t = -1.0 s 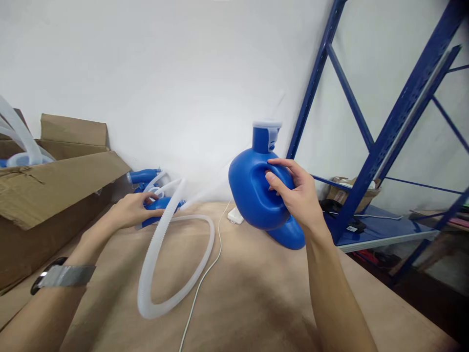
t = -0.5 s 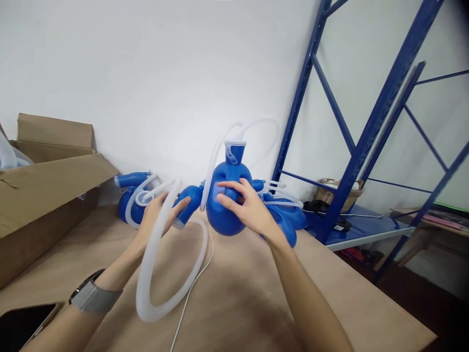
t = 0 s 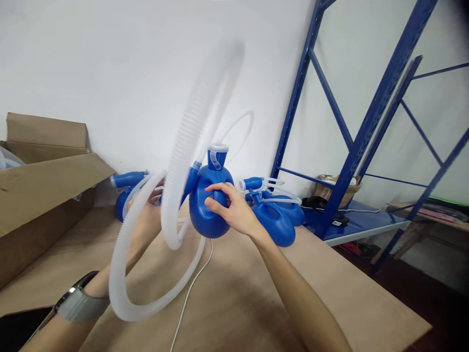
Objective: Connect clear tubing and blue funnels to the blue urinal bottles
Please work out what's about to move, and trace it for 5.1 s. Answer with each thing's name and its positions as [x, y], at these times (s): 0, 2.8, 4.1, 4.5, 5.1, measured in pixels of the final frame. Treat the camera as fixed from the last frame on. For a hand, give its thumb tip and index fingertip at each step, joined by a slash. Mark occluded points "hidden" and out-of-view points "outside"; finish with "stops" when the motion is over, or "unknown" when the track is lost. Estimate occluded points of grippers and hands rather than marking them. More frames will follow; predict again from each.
blue urinal bottle: [211, 200] [199, 195] stops
blue urinal bottle: [129, 205] [129, 205] [129, 205] [153, 223] [198, 256]
blue funnel with handle: [129, 180] [129, 180] [129, 180] [148, 186] [193, 214]
blue funnel with handle: [191, 181] [226, 196] stops
clear corrugated tube: [126, 309] [126, 309] [211, 297] [272, 257] [366, 197]
clear corrugated tube: [198, 112] [243, 202] [277, 227] stops
clear plastic cap with tab: [114, 182] [114, 182] [114, 182] [131, 188] [182, 224]
white plastic ring: hidden hidden [137, 195] [169, 209] [239, 239]
left hand: [181, 190]/[168, 175] [144, 211]/[142, 197] [193, 214]/[201, 213] [139, 194]/[137, 200] [190, 229]/[188, 205]
right hand: [202, 199]/[205, 192] [211, 191]/[216, 187] [192, 340]/[185, 305] unknown

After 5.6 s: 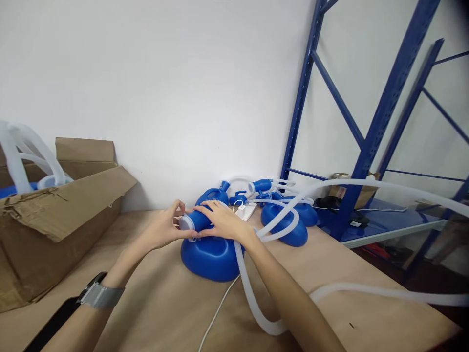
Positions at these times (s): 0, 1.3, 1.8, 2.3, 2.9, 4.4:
clear plastic cap with tab: [186, 225] [186, 233] [186, 233] [180, 234] [186, 298] [149, 275]
white plastic ring: hidden hidden hidden [191, 224] [190, 222] [155, 250]
left hand: [198, 232]/[184, 216] [199, 244]/[184, 227] [198, 244]/[187, 227] [191, 239]/[179, 230] [176, 305]/[176, 297] [158, 254]/[151, 255]
right hand: [197, 236]/[193, 208] [195, 237]/[191, 215] [190, 243]/[188, 214] [189, 238]/[193, 208] [194, 233]/[195, 209] [196, 232]/[194, 211]

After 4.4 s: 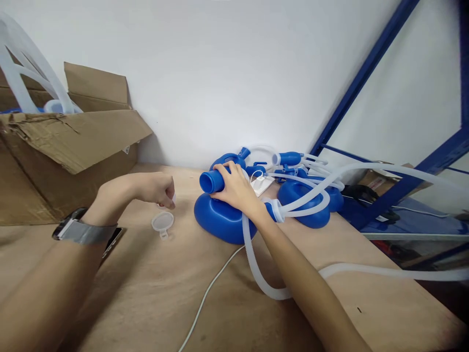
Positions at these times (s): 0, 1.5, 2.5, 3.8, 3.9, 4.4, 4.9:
clear corrugated tube: [403, 171] [371, 258] [383, 262] [383, 263] [382, 263] [378, 264] [389, 262]
white plastic ring: [171, 200] [176, 230] stops
left hand: [172, 206]/[166, 204] [211, 193]/[212, 170] [213, 195]/[211, 176] [213, 192]/[210, 178] [213, 192]/[209, 178] [212, 193]/[209, 179] [212, 190]/[210, 173]
right hand: [212, 192]/[212, 170] [236, 165]/[233, 176] [235, 167]/[232, 176] [235, 171]/[233, 174] [237, 170]/[234, 175] [241, 170]/[239, 170] [217, 195]/[218, 169]

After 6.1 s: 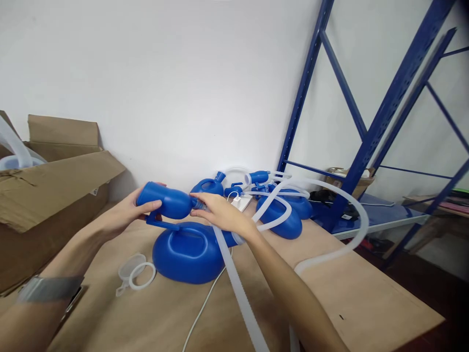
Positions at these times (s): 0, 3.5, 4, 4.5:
blue funnel with handle: [166, 202] [128, 240] stops
clear corrugated tube: [322, 259] [266, 295] [237, 296] [249, 289]
right hand: [188, 212]/[185, 198] [214, 214]/[219, 212] [204, 213]/[208, 212] [200, 201]/[204, 203]

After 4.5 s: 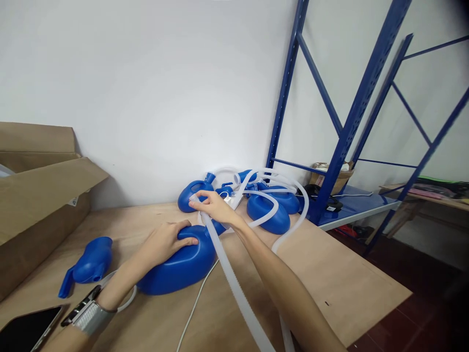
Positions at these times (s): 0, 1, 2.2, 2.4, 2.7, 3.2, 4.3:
blue urinal bottle: [178, 260] [160, 255] [151, 253] [151, 253] [150, 254] [151, 252] [177, 238]
clear corrugated tube: [236, 288] hidden [300, 275] stops
white plastic ring: hidden [208, 217] [193, 223] [193, 223] [192, 223] [193, 222] [181, 229]
left hand: [198, 237]/[190, 232] [179, 232]/[176, 225] [171, 232]/[159, 228] [170, 233]/[157, 231] [167, 235]/[153, 234] [170, 234]/[160, 228] unknown

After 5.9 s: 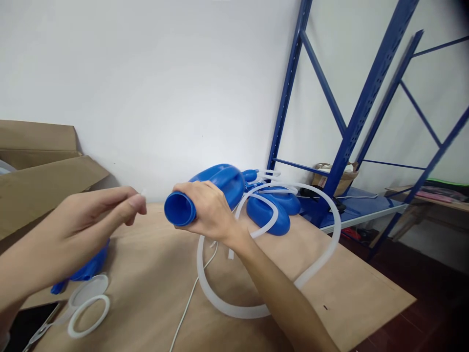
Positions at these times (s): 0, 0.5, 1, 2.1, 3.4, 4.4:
blue urinal bottle: [215, 190] [171, 231] [176, 228] stops
blue funnel with handle: [89, 266] [89, 266] [89, 266] [206, 249] [207, 265] [225, 242]
white plastic ring: hidden [119, 249] [70, 241] [162, 227] [178, 266] [204, 238]
right hand: [169, 217]/[169, 194] [152, 253]/[154, 223] [155, 256]/[154, 206] [218, 266]/[212, 228] [215, 254]/[205, 249] [232, 230]/[224, 234]

